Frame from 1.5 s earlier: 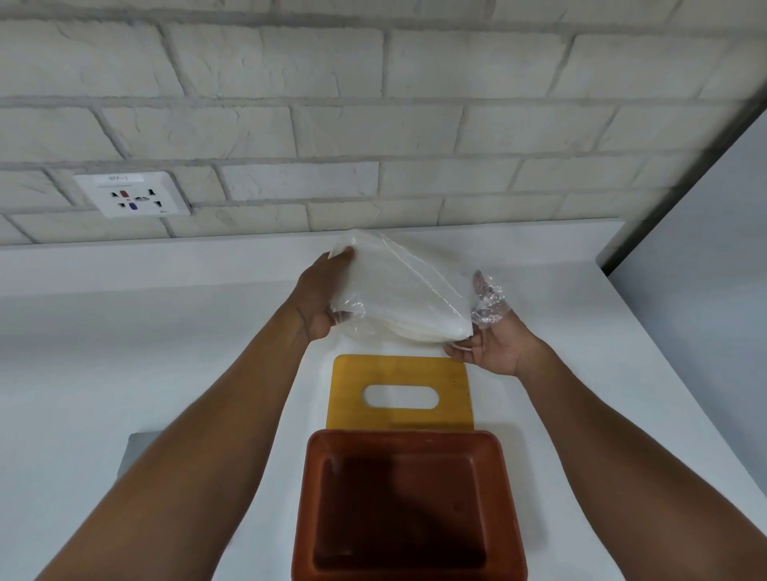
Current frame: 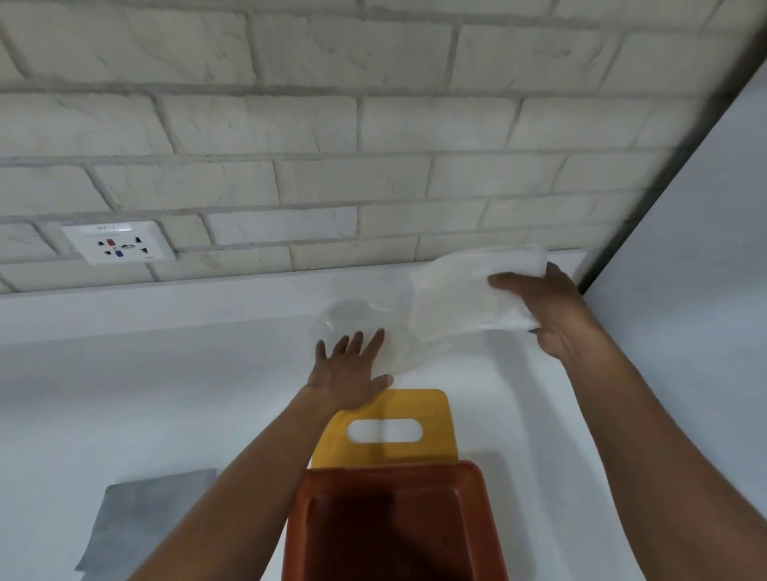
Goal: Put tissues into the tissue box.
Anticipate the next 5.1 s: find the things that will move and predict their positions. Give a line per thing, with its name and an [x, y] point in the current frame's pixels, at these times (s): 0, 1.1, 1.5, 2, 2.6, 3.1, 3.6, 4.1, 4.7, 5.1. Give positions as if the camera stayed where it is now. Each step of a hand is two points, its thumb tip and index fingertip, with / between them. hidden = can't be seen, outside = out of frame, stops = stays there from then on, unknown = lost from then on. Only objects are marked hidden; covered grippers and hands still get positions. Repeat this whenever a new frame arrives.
clear plastic wrapper: [366, 334] hidden hidden hidden hidden [385, 341] stops
stack of white tissues: [479, 291] [407, 335] [413, 336] [403, 333] [404, 365] [402, 494] [398, 522] [396, 514] [397, 504] [403, 506]
left hand: [390, 375]/[379, 327] [346, 331]/[355, 340] [367, 329]/[359, 332] [349, 320]/[348, 325] [360, 359]/[345, 337] [340, 500]/[336, 438] [334, 523]/[335, 473] [330, 491]/[348, 467] [336, 462]/[359, 450] [350, 468]/[357, 470]
right hand: [486, 277]/[495, 266] [444, 330]/[452, 309] [509, 301]/[426, 309] [458, 315]/[440, 322] [445, 359]/[443, 362] [457, 494]/[460, 483] [437, 548]/[464, 499] [437, 519]/[461, 484] [435, 512]/[458, 481] [429, 501]/[433, 472]

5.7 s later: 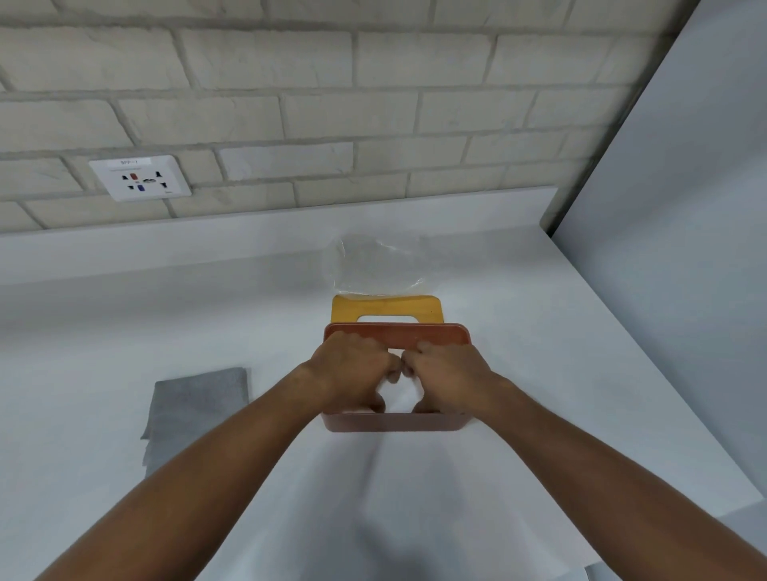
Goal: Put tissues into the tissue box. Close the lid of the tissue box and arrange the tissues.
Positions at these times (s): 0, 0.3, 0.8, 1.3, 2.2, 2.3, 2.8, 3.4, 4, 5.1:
stack of white tissues: [400, 386] [399, 385] [402, 384] [403, 385] [401, 359] stops
yellow slotted lid: [387, 314] [387, 314] [387, 314] [387, 314] [387, 314] [387, 314] [386, 306] [392, 269] [403, 354] [401, 366]
left hand: [385, 399]/[392, 371] [381, 361]/[384, 367] [395, 345]/[390, 354] [387, 360]/[388, 366] [410, 321]/[394, 325] [391, 298]/[383, 301] [353, 307]/[336, 316] [342, 256]/[333, 255] [381, 349]/[345, 314] [373, 361]/[342, 332]
right hand: [411, 409]/[410, 368] [416, 376]/[413, 373] [418, 360]/[420, 356] [417, 376]/[421, 373] [413, 339]/[427, 338] [419, 311]/[433, 313] [432, 316]/[448, 325] [449, 269]/[447, 273] [454, 333]/[471, 327] [446, 330]/[468, 323]

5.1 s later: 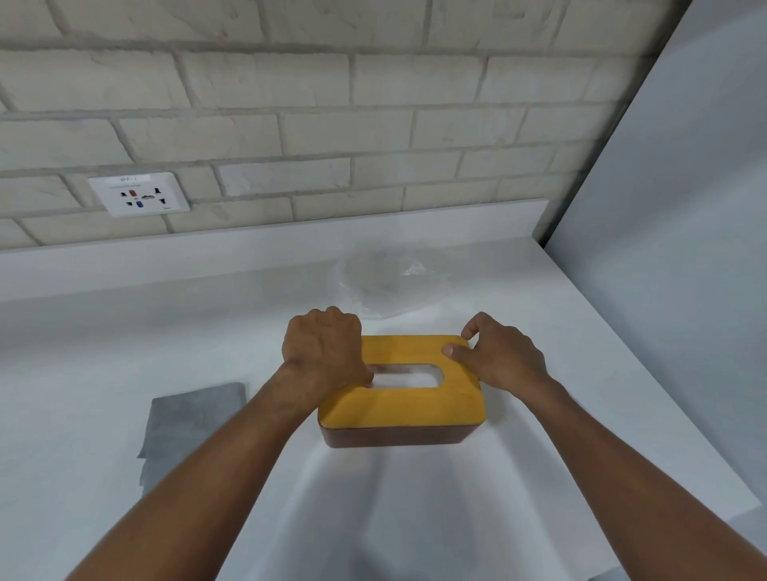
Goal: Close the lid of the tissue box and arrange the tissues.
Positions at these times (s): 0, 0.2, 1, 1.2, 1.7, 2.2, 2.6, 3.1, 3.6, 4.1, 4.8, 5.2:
stack of white tissues: [405, 379] [405, 379] [405, 379] [405, 379] [408, 351] [412, 346] [410, 346] [404, 349] [402, 349] [384, 345] stops
yellow slotted lid: [403, 379] [402, 377] [404, 361] [404, 359] [403, 350] stops
brown tissue box base: [400, 431] [400, 431] [403, 413] [404, 412] [402, 403] stops
left hand: [373, 374]/[342, 345] [373, 372]/[343, 341] [393, 359]/[375, 307] [393, 407]/[400, 332] [378, 412]/[395, 355] [379, 404]/[389, 372] [378, 400]/[387, 370] [376, 401]/[367, 307] [373, 392]/[367, 305] [372, 390]/[370, 302] [361, 363]/[372, 349] [362, 362]/[362, 347]
right hand: [444, 342]/[466, 334] [442, 342]/[467, 335] [424, 352]/[441, 323] [415, 363]/[420, 324] [440, 415]/[418, 360] [439, 399]/[436, 362] [437, 391]/[435, 357] [452, 383]/[441, 304] [448, 383]/[442, 299] [428, 378]/[443, 299] [391, 351]/[367, 357] [388, 357]/[387, 363]

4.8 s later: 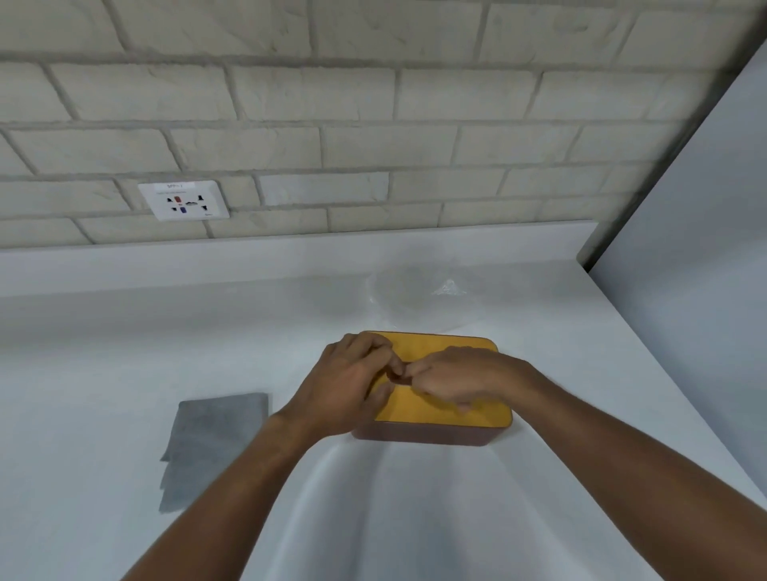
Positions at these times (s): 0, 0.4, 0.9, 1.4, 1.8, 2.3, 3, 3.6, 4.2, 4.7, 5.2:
brown tissue box base: [428, 431] [428, 431] [427, 429] [427, 429] [427, 429] [427, 429] [427, 429] [420, 423] [411, 423] stops
single white tissue: hidden hidden [394, 376] [409, 373] [427, 366] [420, 361] [413, 365] [397, 381] [399, 369] [411, 362] [399, 374]
left hand: [386, 388]/[398, 374] [388, 387]/[388, 370] [396, 385]/[392, 368] [392, 369]/[392, 355] [405, 342]/[403, 340] [391, 337]/[412, 332] [392, 329]/[410, 333] [385, 351]/[403, 348] [395, 326]/[398, 311] [385, 308]/[395, 307] [389, 314]/[397, 314]
right hand: [418, 379]/[392, 381] [415, 385]/[414, 391] [402, 379]/[405, 375] [429, 372]/[421, 379] [439, 349]/[428, 339] [423, 361]/[428, 344] [419, 368]/[447, 365] [442, 356]/[454, 368] [420, 362]/[441, 361] [427, 366]/[451, 357] [429, 370]/[440, 369]

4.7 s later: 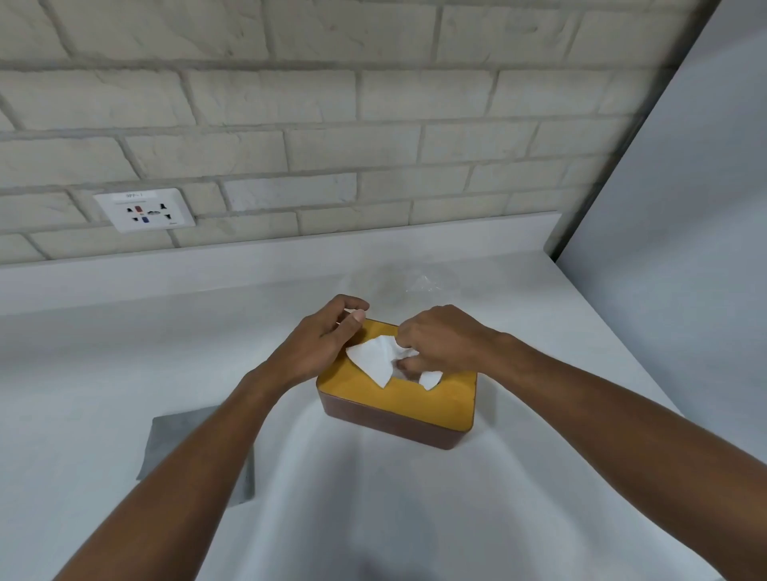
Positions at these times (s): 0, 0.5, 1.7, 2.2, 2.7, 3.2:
yellow slotted lid: [399, 371] [399, 370] [403, 386] stops
single white tissue: [388, 359] [377, 373] [406, 344] [414, 319] [412, 290] [417, 299]
left hand: [359, 308]/[369, 307] [363, 314]/[371, 313] [393, 344]/[392, 326] [378, 290]/[380, 300] [360, 268]/[389, 262] [413, 283]/[401, 265]
right hand: [404, 363]/[427, 352] [407, 367]/[417, 365] [402, 360]/[420, 333] [424, 314]/[423, 287] [451, 257]/[444, 251] [430, 278]/[435, 263]

